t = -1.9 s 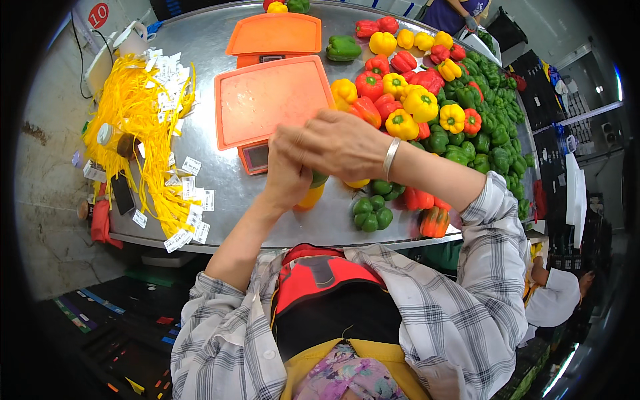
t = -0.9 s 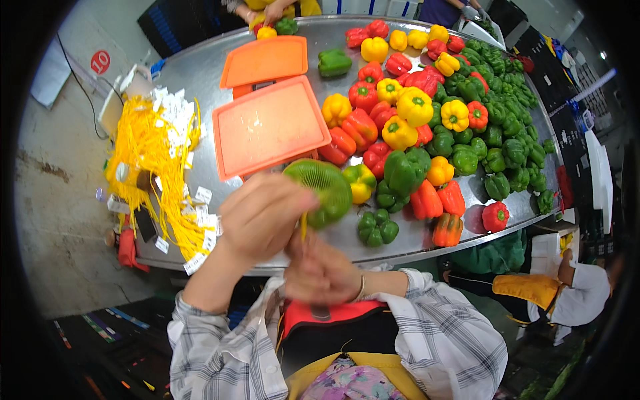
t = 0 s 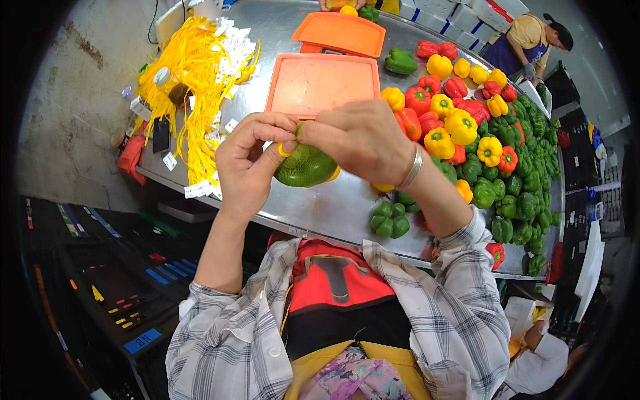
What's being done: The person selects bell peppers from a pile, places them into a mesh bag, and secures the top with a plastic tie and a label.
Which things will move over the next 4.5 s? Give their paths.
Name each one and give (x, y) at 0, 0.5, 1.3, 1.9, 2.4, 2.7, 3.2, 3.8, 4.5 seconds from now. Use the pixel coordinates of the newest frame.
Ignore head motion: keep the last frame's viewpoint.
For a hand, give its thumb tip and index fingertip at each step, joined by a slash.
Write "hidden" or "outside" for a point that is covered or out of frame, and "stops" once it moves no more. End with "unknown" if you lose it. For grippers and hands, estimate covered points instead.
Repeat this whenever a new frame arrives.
mesh bag of three peppers: (306, 163) (301, 181) (302, 182) (304, 178) (309, 176) (305, 175) (310, 167) (299, 167) (307, 158)
left hand: (293, 143)/(289, 138) (298, 157)/(297, 155) (297, 161)/(295, 156) (300, 160)/(300, 156) (301, 155)/(297, 153) (296, 153)/(294, 153) (300, 151)/(296, 151) (295, 153)/(295, 152) (322, 178)/(297, 133)
right hand: (320, 144)/(317, 138) (304, 154)/(312, 154) (312, 155)/(315, 151) (310, 154)/(314, 150) (310, 155)/(315, 154) (310, 154)/(314, 149) (309, 153)/(318, 149) (298, 147)/(302, 144) (316, 131)/(309, 122)

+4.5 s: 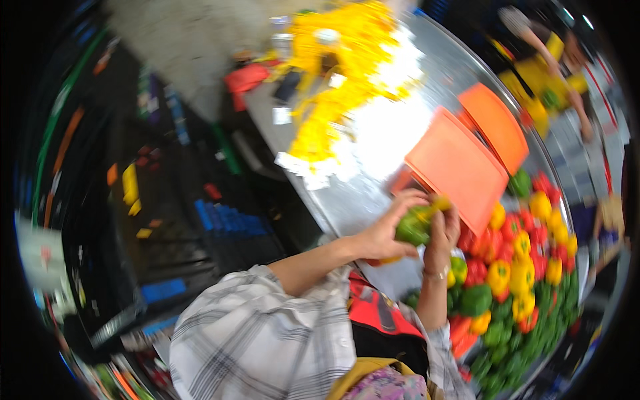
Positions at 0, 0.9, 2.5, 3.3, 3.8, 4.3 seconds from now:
mesh bag of three peppers: (413, 227) (32, 219) hidden hidden hidden hidden
red bell pepper: (458, 323) (458, 323) (458, 323) (456, 318) (452, 317) (472, 332)
right hand: (435, 211)/(434, 198) (279, 233)/(267, 215) (434, 310)/(441, 306) (442, 324)/(469, 317) (434, 320)/(464, 313) (459, 335)/(485, 330)

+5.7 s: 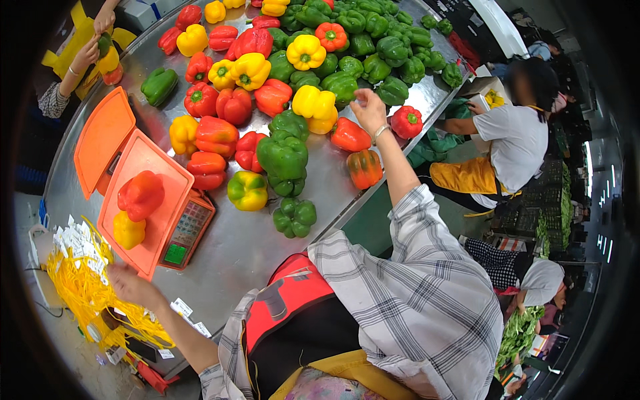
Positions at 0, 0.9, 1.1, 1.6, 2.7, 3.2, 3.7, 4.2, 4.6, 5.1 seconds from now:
yellow bell pepper: (128, 230) (128, 230) (128, 230) (128, 230) (128, 230) (128, 230) (128, 230) (128, 221) (178, 263) (238, 230)
small green bell pepper: (351, 67) (349, 67) (352, 64) (314, 138) (152, 234) stops
large green bell pepper: (283, 157) (336, 166) (340, 168) (336, 171) stops
left hand: (115, 260)/(121, 255) (341, 189)/(346, 154) (348, 194)/(357, 161) (331, 191)/(291, 152) (162, 261)/(157, 268) (167, 302)/(182, 299) (157, 259)/(147, 261) (139, 230)/(113, 209) (189, 275)/(155, 250) (247, 245)/(234, 220)
right hand: (350, 103)/(354, 93) (339, 74)/(346, 58) (345, 76)/(350, 54) (327, 145)/(317, 108) (256, 260)/(247, 253) (249, 281)/(243, 277) (245, 278)/(237, 273) (230, 268)/(224, 263) (275, 136)/(272, 125) (245, 76)/(264, 58)

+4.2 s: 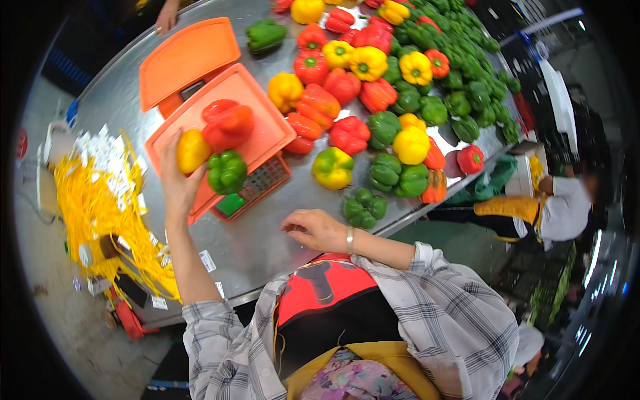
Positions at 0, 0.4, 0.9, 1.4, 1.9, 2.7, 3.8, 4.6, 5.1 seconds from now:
yellow bell pepper: (193, 150) (249, 212) (304, 201) stops
yellow bell pepper: (368, 63) (368, 63) (364, 66) (335, 96) (256, 140) stops
yellow mesh bag with label: hidden hidden hidden hidden (142, 241) (250, 248) (295, 277) (293, 249) (307, 246)
left hand: (202, 164)/(182, 130) (257, 229)/(227, 190) (307, 219)/(306, 191) (290, 223)/(283, 215) (144, 235)/(136, 233) (237, 240)/(240, 245) (253, 260)/(248, 263) (289, 242)/(272, 220) (255, 228)/(251, 225)
right hand: (293, 236)/(288, 229) (377, 130)/(378, 120) (360, 65)/(376, 57) (340, 113)/(353, 83) (293, 145)/(300, 109) (255, 248)/(242, 236) (358, 173)/(349, 166) (288, 237)/(290, 228) (308, 221)/(306, 217)

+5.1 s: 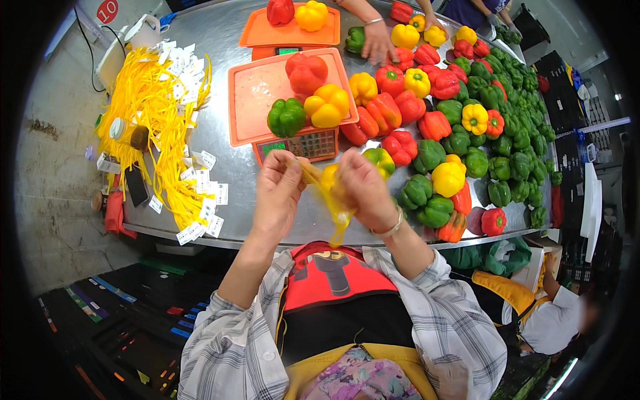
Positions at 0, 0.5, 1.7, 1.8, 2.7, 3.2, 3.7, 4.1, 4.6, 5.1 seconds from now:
red bell pepper: (306, 73) (306, 73) (306, 73) (306, 73) (306, 73) (306, 73) (306, 73) (305, 83) (319, 81) (324, 103)
yellow mesh bag with label: (331, 198) (333, 198) (305, 165) (315, 173) (320, 160) (323, 143) (297, 75) (307, 90) (323, 92) (325, 106)
left hand: (295, 161)/(293, 159) (307, 177)/(311, 188) (285, 132)/(297, 126) (280, 147)/(295, 138) (294, 124)/(310, 117) (297, 134)/(317, 134) (273, 66)/(275, 71) (283, 78)/(283, 85) (297, 65)/(303, 69) (308, 86)/(310, 88)
right hand: (345, 173)/(342, 173) (352, 161)/(337, 179) (314, 193)/(301, 184) (322, 180)/(306, 174) (348, 128)/(311, 152) (360, 106)/(340, 104) (323, 49)/(325, 55) (327, 68)/(329, 76) (353, 69)/(357, 80) (358, 95)/(360, 101)

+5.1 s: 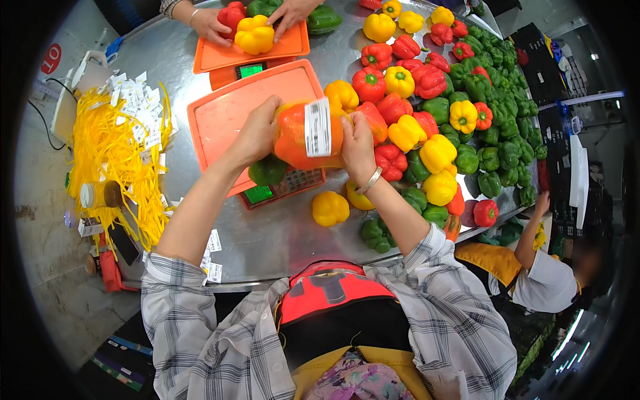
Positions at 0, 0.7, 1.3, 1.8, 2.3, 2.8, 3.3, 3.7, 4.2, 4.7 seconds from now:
red bell pepper: (305, 135) (300, 106) (263, 125) (308, 149) (312, 236) (301, 399) outside (341, 359) (295, 324) (291, 294)
small green bell pepper: (268, 169) (268, 169) (265, 183) (263, 192) (257, 150) outside hidden (330, 383) (274, 332) (283, 285)
yellow bell pepper: (306, 149) (297, 154) (269, 175) (268, 170) (273, 177) (263, 381) outside (334, 347) (281, 312) (289, 279)
yellow mesh bag with label: (305, 135) (300, 121) (267, 141) (295, 157) (290, 198) (243, 296) (311, 397) (312, 319) (275, 295) (281, 264)
left hand: (282, 115)/(285, 116) (287, 93)/(297, 91) (232, 135)/(236, 148) (252, 154)/(256, 160) (232, 144)/(236, 148) (47, 194)/(55, 163) (207, 386)/outside (285, 282)/(263, 285) (240, 289)/(235, 297) (267, 232)/(272, 231)
right hand: (342, 117)/(343, 122) (328, 97)/(325, 106) (288, 127)/(287, 130) (297, 155)/(296, 146) (288, 128)/(290, 130) (164, 34)/(206, 42) unknown

